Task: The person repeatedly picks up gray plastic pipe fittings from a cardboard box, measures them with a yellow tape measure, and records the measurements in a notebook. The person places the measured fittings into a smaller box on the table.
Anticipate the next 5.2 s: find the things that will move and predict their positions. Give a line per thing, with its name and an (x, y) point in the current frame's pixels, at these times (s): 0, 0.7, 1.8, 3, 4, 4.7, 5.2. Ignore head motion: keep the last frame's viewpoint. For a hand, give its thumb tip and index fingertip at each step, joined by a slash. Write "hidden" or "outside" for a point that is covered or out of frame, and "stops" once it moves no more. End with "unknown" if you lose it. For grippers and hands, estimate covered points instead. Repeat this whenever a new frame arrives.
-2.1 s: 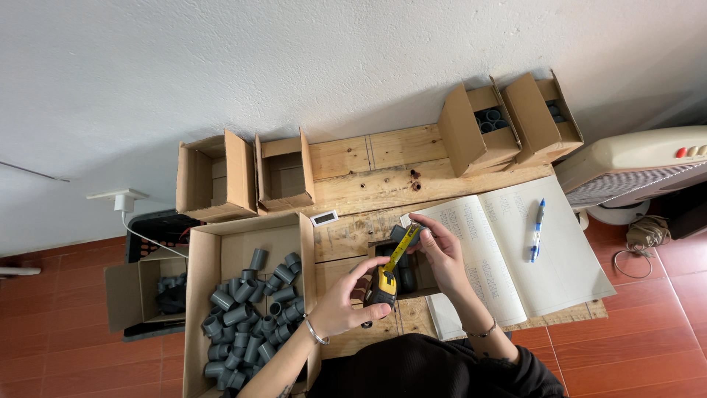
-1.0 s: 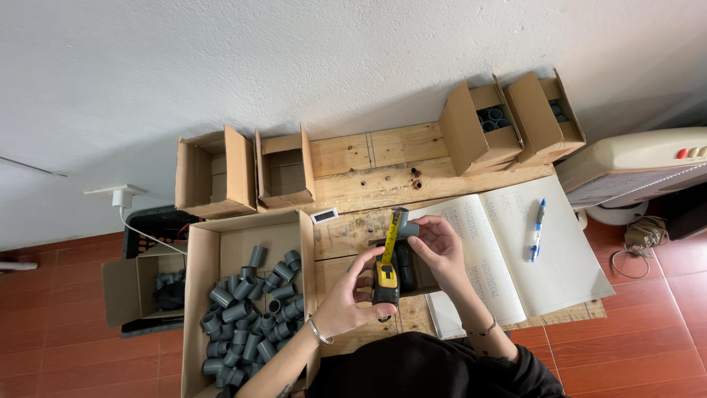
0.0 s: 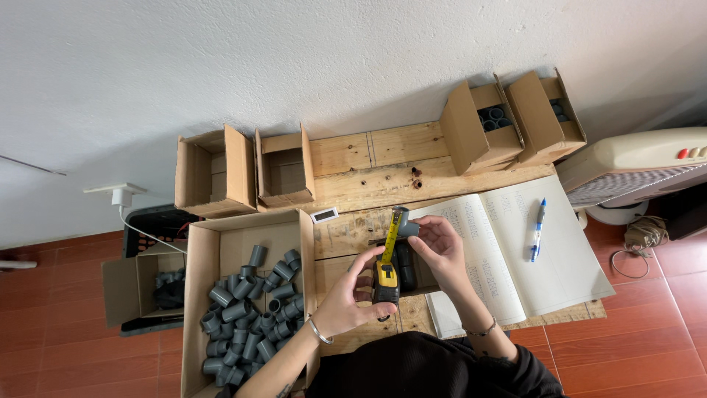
yellow and black tape measure: (386, 285) (384, 288) (387, 293) (388, 293) (388, 293) (351, 259) (350, 273)
gray plastic elbow fitting: (405, 226) (407, 229) (417, 228) (408, 224) (408, 224) (412, 225) (417, 249)
left hand: (396, 310)/(385, 249) (393, 309)/(387, 252) (395, 317)/(395, 261) (395, 317)/(397, 261) (396, 316)/(397, 261) (367, 273)/(347, 225) (359, 284)/(352, 247)
right hand: (411, 239)/(417, 226) (418, 235)/(416, 226) (431, 226)/(419, 222) (424, 234)/(423, 230) (423, 233)/(423, 231) (434, 226)/(426, 222) (434, 232)/(418, 232)

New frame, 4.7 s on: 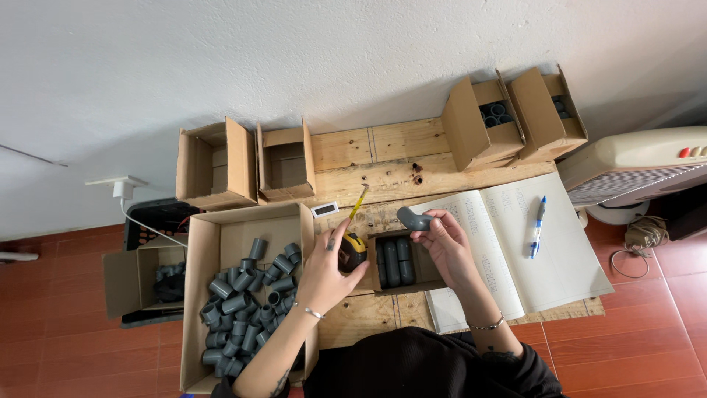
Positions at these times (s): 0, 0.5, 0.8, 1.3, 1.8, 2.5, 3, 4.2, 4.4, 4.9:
yellow and black tape measure: (351, 252) (349, 266) hidden hidden hidden (339, 259) stops
gray plastic elbow fitting: (412, 219) (417, 242) (422, 255) (419, 272) stops
blue and white pen: (538, 227) (538, 227) (538, 227) (538, 227) (539, 225) (579, 217) (572, 219) (536, 225) stops
left hand: (367, 265)/(347, 218) (358, 278)/(352, 241) (383, 264)/(377, 229) (393, 288)/(382, 235) (392, 287)/(384, 234) (391, 285)/(382, 232) (391, 286)/(383, 233) (391, 288)/(384, 234) (388, 289)/(381, 236) (322, 273)/(321, 244)
right hand: (434, 220)/(426, 216) (434, 226)/(418, 225) (420, 238)/(416, 238) (422, 251)/(422, 247) (537, 215)/(539, 196) (553, 212)/(548, 214) (551, 211)/(548, 215) (545, 219)/(538, 209) (536, 222)/(532, 210) (397, 259)/(399, 228)

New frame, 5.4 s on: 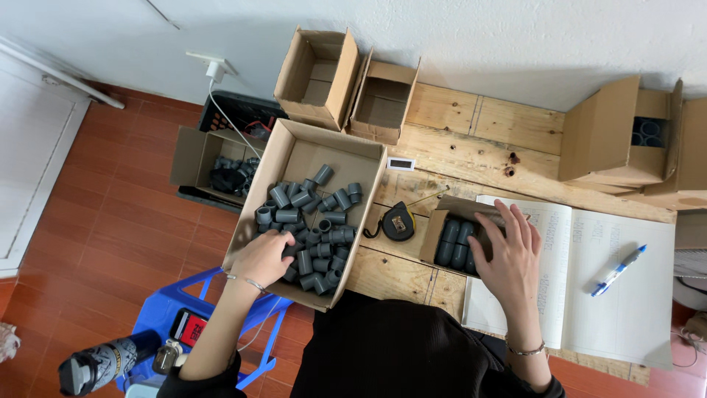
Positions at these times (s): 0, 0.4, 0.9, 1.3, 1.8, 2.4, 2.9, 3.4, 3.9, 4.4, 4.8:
yellow and black tape measure: (398, 223) (398, 223) (398, 223) (399, 223) (401, 222) (403, 221) (428, 212) (442, 242) stops
gray plastic elbow fitting: hidden (316, 280) (322, 269) (440, 227) (479, 229) (487, 224) (495, 215) (504, 211) stops
left hand: (289, 258)/(290, 247) (311, 286)/(310, 277) (312, 275)/(318, 262) (433, 236)/(447, 215) (467, 229)/(484, 213) (405, 246)/(415, 213) (436, 232)/(445, 192) (446, 260)/(458, 227) stops
right hand: (470, 238)/(478, 217) (471, 238)/(479, 218) (473, 238)/(480, 220) (475, 242)/(484, 218) (472, 239)/(480, 217) (479, 228)/(489, 213) (491, 220)/(503, 203) (496, 216)/(513, 203) stops

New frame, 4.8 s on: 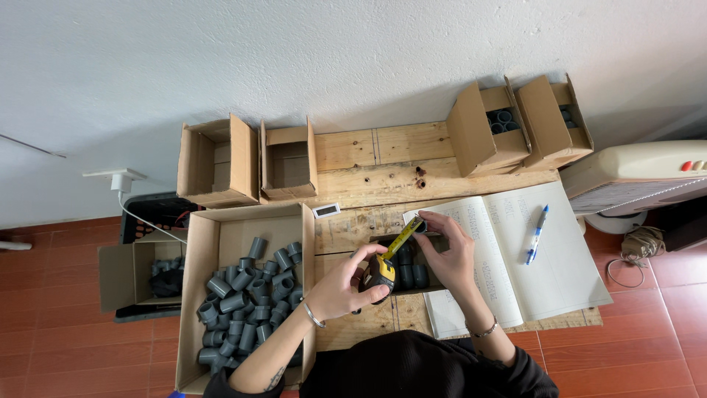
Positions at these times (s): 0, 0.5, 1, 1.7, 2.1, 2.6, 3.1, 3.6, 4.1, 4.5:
right hand: (415, 232)/(423, 216) (414, 232)/(422, 216) (421, 229)/(428, 212) (425, 227)/(431, 211) (425, 227)/(430, 211) (424, 226)/(430, 211) (434, 217)/(434, 203) stops

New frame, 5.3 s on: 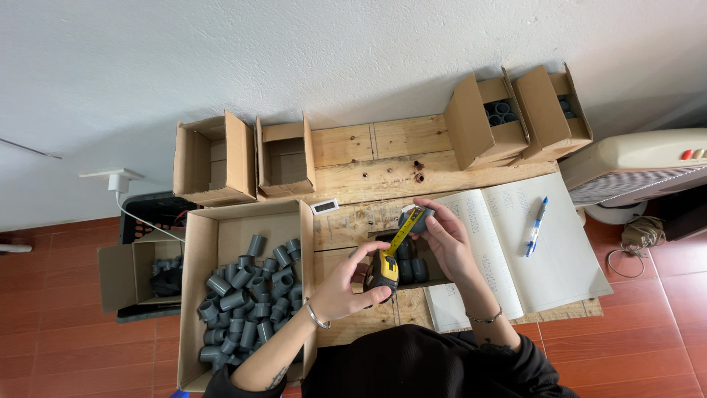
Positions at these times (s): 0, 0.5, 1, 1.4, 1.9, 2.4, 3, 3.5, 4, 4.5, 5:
right hand: (429, 217)/(417, 200) (423, 220)/(417, 198) (422, 220)/(417, 199) (423, 220)/(418, 199) (422, 222)/(418, 199) (410, 230)/(420, 213) (407, 230)/(421, 216) (407, 229)/(421, 214) (408, 229)/(422, 215) (409, 229)/(423, 216) (435, 214)/(422, 203)

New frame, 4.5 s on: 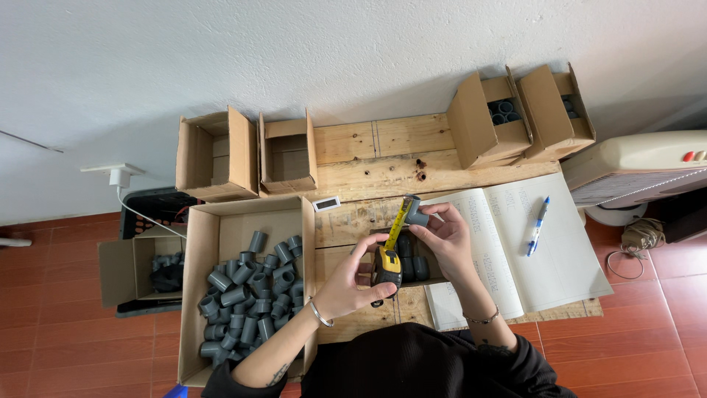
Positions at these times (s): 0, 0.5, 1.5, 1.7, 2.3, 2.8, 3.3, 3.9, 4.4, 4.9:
yellow and black tape measure: (388, 270) (391, 276) (392, 279) (392, 280) (392, 280) (393, 281) (394, 281) (394, 281) (394, 282) (351, 249)
gray plastic elbow fitting: (414, 213) (419, 211) (422, 213) (422, 213) (422, 213) (416, 212) (416, 212) (416, 212) (416, 212) (425, 225)
left hand: (397, 290)/(389, 239) (397, 298)/(393, 244) (400, 303)/(397, 250) (400, 303)/(397, 250) (399, 303)/(396, 250) (400, 304)/(399, 251) (402, 305)/(399, 252) (402, 304)/(400, 251) (402, 304)/(400, 251) (368, 258)/(356, 226)
right hand: (410, 227)/(424, 214) (437, 213)/(424, 202) (441, 213)/(423, 201) (441, 213)/(422, 201) (441, 213)/(424, 201) (431, 221)/(430, 209) (429, 222)/(429, 210) (429, 222)/(430, 210) (431, 220)/(430, 210) (447, 220)/(435, 213)

